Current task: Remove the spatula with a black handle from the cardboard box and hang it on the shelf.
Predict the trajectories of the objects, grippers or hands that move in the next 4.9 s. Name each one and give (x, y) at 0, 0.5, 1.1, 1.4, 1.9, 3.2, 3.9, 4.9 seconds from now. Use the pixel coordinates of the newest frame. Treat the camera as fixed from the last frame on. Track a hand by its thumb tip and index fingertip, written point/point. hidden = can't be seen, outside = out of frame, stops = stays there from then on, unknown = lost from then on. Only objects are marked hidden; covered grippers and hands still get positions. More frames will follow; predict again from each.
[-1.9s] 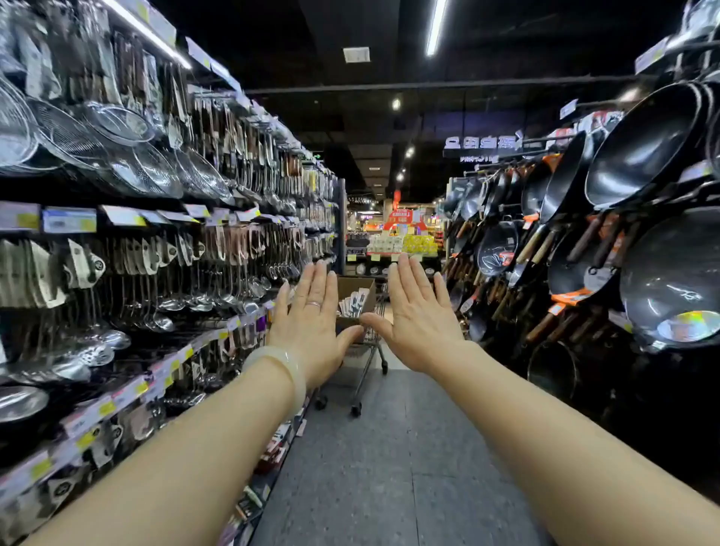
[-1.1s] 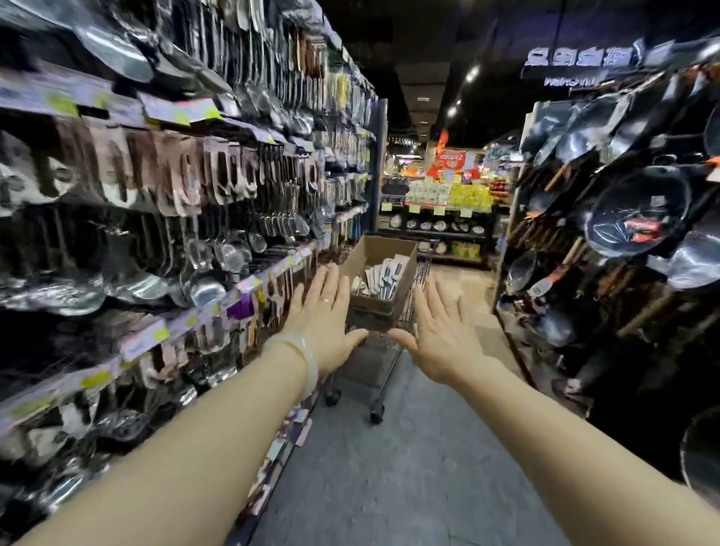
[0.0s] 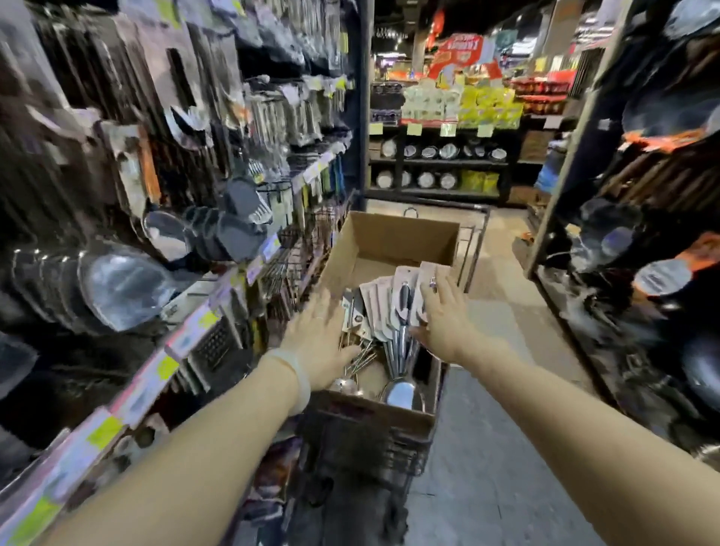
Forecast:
black-handled steel spatula on pink card: (419, 332) (419, 332) (420, 332) (393, 315) (364, 309) (327, 244) (188, 264) outside
black-handled steel spatula on pink card: hidden hidden hidden (419, 308) (419, 331) (372, 234) (235, 241) outside
left hand: (358, 339)/(340, 296) (381, 327)/(376, 309) (385, 343)/(383, 339) (384, 330)/(386, 322) (364, 312)/(368, 309) (329, 242)/(333, 242) (194, 271)/(205, 273) outside
right hand: (407, 324)/(421, 273) (395, 323)/(407, 325) (414, 337)/(422, 341) (390, 316)/(397, 313) (400, 331)/(400, 338) (368, 236)/(365, 235) (230, 259)/(225, 262) outside

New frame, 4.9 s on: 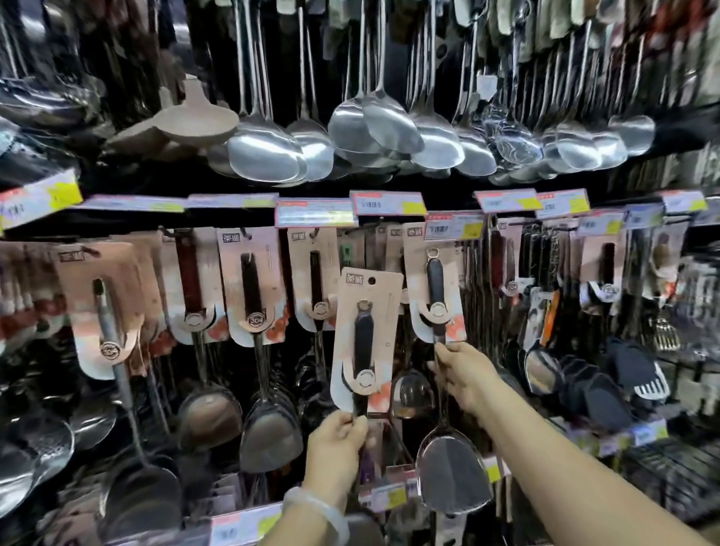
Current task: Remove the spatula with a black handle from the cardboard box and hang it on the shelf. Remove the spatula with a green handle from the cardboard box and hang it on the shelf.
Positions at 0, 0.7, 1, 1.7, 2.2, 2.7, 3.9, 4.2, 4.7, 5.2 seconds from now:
black-handled steel spatula on pink card: (360, 411) (370, 375) (372, 368) (391, 382) (444, 359) (439, 346) (421, 327) (428, 307) stops
black-handled steel spatula on pink card: (440, 355) (441, 344) (429, 336) (418, 314) hidden hidden hidden hidden hidden hidden
left hand: (364, 418)/(369, 427) (372, 377)/(377, 379) (374, 372)/(380, 373) (393, 389)/(400, 392) (447, 364)/(454, 367) (442, 350)/(448, 352) (437, 361)/(416, 339) (476, 373)/(459, 327) outside outside
right hand: (434, 345)/(434, 346) (434, 342)/(430, 340) (424, 333)/(424, 333) (398, 339)/(404, 330) (441, 324)/(447, 307) (435, 306)/(438, 288) (425, 319)/(439, 285) (486, 355)/(486, 330) outside outside

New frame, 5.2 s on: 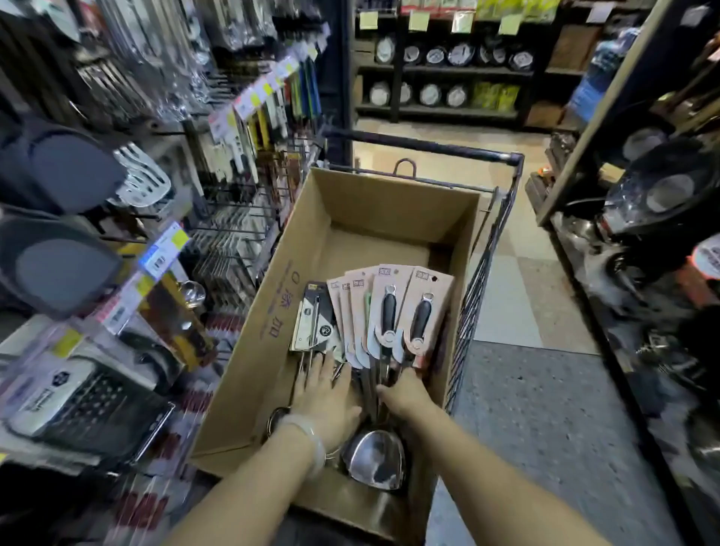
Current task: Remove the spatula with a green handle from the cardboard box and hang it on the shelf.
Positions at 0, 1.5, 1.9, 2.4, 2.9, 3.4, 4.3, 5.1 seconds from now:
black-handled steel spatula on pink card: (407, 366) (334, 341) (327, 339) (266, 296) outside hidden hidden hidden
black-handled steel spatula on pink card: (385, 360) (386, 365) (383, 362) (335, 278) (87, 311) hidden hidden hidden
left hand: (356, 402)/(345, 355) (340, 337)/(342, 344) (335, 334)/(339, 341) (269, 279)/(278, 290) outside unknown
right hand: (375, 387)/(394, 376) (381, 358)/(391, 365) (381, 359)/(382, 354) (333, 275)/(326, 272) (63, 323)/(34, 327) unknown

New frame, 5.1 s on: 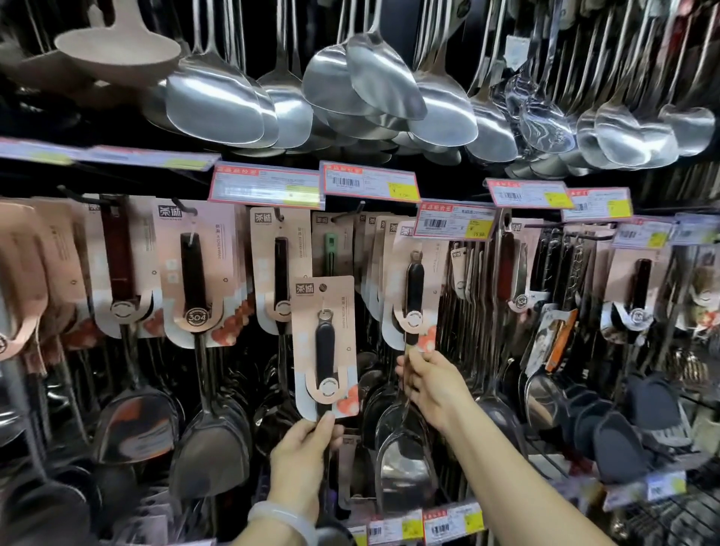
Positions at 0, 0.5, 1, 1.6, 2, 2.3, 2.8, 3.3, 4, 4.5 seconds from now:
black-handled steel spatula on pink card: (326, 419) (349, 420) (418, 392) (424, 367) (417, 353) (410, 348) (415, 354) (415, 346) stops
black-handled steel spatula on pink card: (408, 358) (406, 342) hidden hidden hidden hidden hidden hidden hidden hidden
left hand: (331, 416)/(338, 426) (355, 419)/(362, 429) (421, 397)/(428, 398) (427, 362)/(436, 367) (420, 376)/(429, 360) (407, 396)/(406, 386) (404, 393)/(389, 369) outside/(572, 459) outside outside
right hand: (407, 347)/(403, 351) (396, 347)/(397, 346) (415, 353)/(428, 332) (421, 314)/(429, 303) (416, 307)/(425, 293) (413, 309)/(419, 288) (416, 318)/(432, 297) (619, 512)/(646, 458) outside outside

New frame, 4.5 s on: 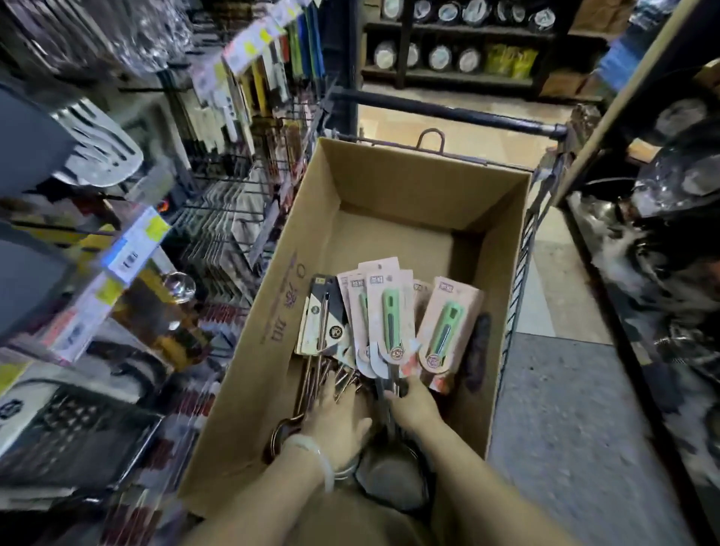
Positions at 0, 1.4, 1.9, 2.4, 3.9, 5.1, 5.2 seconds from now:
green-handled spatula on pink card: (394, 377) (323, 357) (327, 332) (191, 476) hidden hidden hidden
green-handled spatula on pink card: hidden (379, 373) (382, 340) (326, 369) hidden hidden hidden
left hand: (366, 415)/(353, 380) (333, 356)/(339, 360) (339, 334)/(350, 334) (227, 410)/(258, 411) unknown
right hand: (385, 393)/(395, 379) (372, 379)/(379, 383) (377, 338)/(375, 332) (319, 351)/(313, 355) unknown

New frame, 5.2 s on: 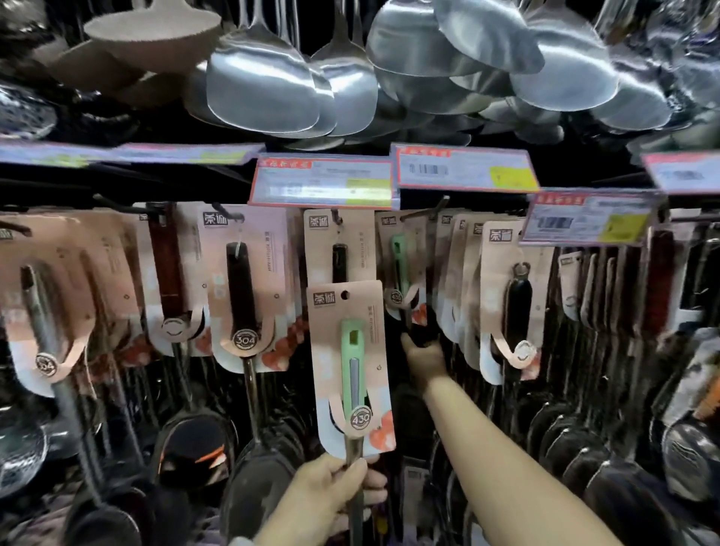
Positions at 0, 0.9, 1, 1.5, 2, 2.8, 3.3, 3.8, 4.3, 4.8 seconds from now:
green-handled spatula on pink card: (356, 450) (425, 408) (425, 400) (412, 370) (410, 334) (404, 322) (389, 336) hidden hidden hidden
green-handled spatula on pink card: (406, 323) (385, 325) (385, 325) hidden hidden hidden hidden hidden hidden hidden
left hand: (363, 461)/(374, 460) (443, 401)/(457, 409) (444, 393)/(458, 402) (418, 416)/(430, 411) (413, 392)/(415, 375) (412, 392)/(389, 354) (434, 478)/(405, 402) outside unknown
right hand: (398, 335)/(406, 340) (434, 340)/(498, 258) (435, 328)/(488, 247) (415, 317)/(433, 255) (410, 294)/(423, 243) (411, 303)/(418, 253) (429, 468)/(437, 400) outside unknown

